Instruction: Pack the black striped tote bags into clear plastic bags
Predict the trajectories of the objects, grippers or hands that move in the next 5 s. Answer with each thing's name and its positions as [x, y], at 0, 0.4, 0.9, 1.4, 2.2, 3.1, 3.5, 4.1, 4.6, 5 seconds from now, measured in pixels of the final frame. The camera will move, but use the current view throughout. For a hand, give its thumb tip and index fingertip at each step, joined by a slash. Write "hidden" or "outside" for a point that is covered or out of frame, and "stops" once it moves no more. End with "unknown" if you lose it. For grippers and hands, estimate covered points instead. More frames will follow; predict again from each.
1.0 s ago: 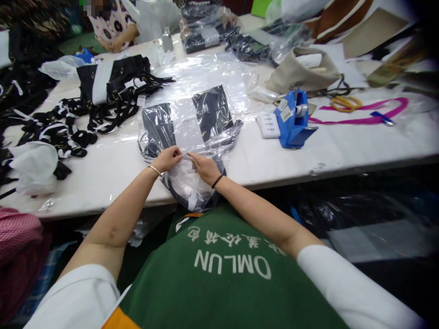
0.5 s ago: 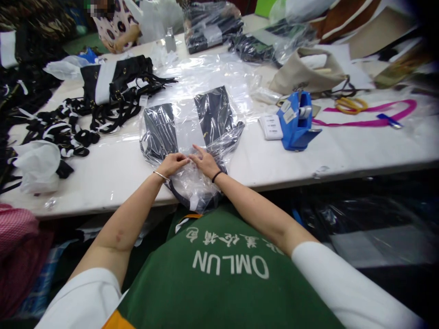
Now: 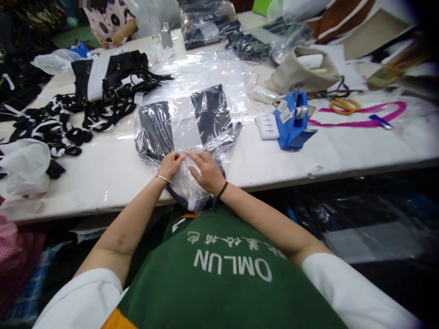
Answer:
black striped tote bag in clear plastic bag: [186, 133] [185, 135] [182, 135] [181, 134] [182, 134] [183, 135] [182, 134] [183, 135] [163, 141] [155, 142]
left hand: [183, 157]/[181, 161] [184, 159]/[182, 161] [184, 159]/[181, 162] [184, 159]/[181, 162] [186, 159]/[184, 161] [187, 162]/[185, 163] [186, 163]/[185, 164] [185, 161]/[185, 163] [152, 169]/[152, 170] [200, 138]/[193, 126]
right hand: [192, 168]/[189, 153] [249, 151]/[244, 149] [318, 126]/[306, 129] [317, 122]/[319, 115] [199, 168]/[200, 146] [198, 158]/[204, 155] [197, 173]/[196, 158] [222, 161]/[220, 152] [193, 179]/[194, 162] [212, 160]/[209, 156]

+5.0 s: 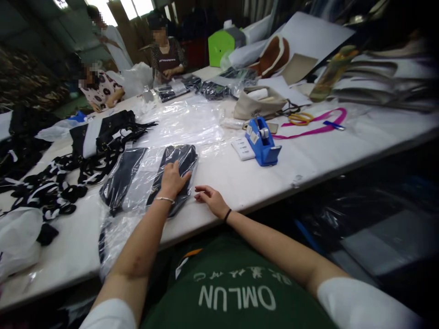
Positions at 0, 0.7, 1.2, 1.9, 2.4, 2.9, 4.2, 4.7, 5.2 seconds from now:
black striped tote bag in clear plastic bag: [144, 186] [143, 196] [146, 196] [146, 198] [151, 193] [145, 197] [152, 198] [152, 193] [154, 210]
left hand: [185, 172]/[177, 163] [192, 194]/[188, 180] [195, 191]/[197, 179] [201, 198]/[204, 187] [202, 199]/[206, 188] [203, 200]/[205, 188] [199, 193]/[201, 184] [196, 192]/[195, 178] [205, 222]/[207, 206]
right hand: [199, 192]/[196, 187] [194, 185]/[197, 182] [202, 181]/[201, 184] [202, 185]/[206, 191] [277, 135]/[274, 140] [279, 155]/[281, 159] [203, 194]/[204, 192] [205, 185]/[200, 176] [206, 181]/[205, 184]

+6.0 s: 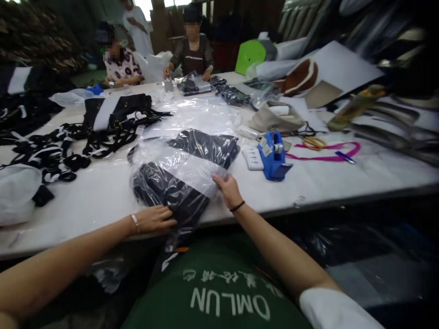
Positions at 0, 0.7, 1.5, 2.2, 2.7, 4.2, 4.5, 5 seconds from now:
black striped tote bag in clear plastic bag: [184, 171] [167, 175] [157, 180] stops
left hand: [165, 221]/[175, 222] [187, 205]/[190, 192] [192, 217]/[195, 201] [192, 204]/[192, 200] [190, 219]/[196, 202] [194, 224]/[199, 210] [194, 223]/[201, 211] [194, 219]/[198, 206]
right hand: [211, 176]/[213, 172] [214, 175]/[215, 183] [209, 188]/[202, 194] [191, 203]/[196, 209] [198, 192]/[198, 200] [268, 187]/[272, 191] [200, 206]/[207, 208] [202, 210]/[210, 210]

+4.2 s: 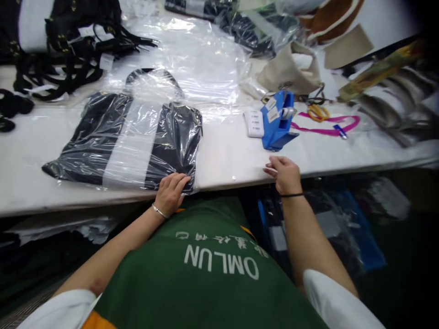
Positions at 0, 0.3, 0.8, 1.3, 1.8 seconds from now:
black striped tote bag in clear plastic bag: [134, 142] [136, 141] [135, 141] [146, 142] [144, 135]
left hand: [184, 189]/[190, 176] [185, 189]/[192, 177] [184, 185]/[190, 172] [200, 169]/[202, 154] [200, 143]/[200, 126]
right hand: [267, 155]/[269, 159] [192, 172]/[200, 174] [194, 176]/[202, 176] [208, 159]/[205, 162] [194, 132]/[185, 129]

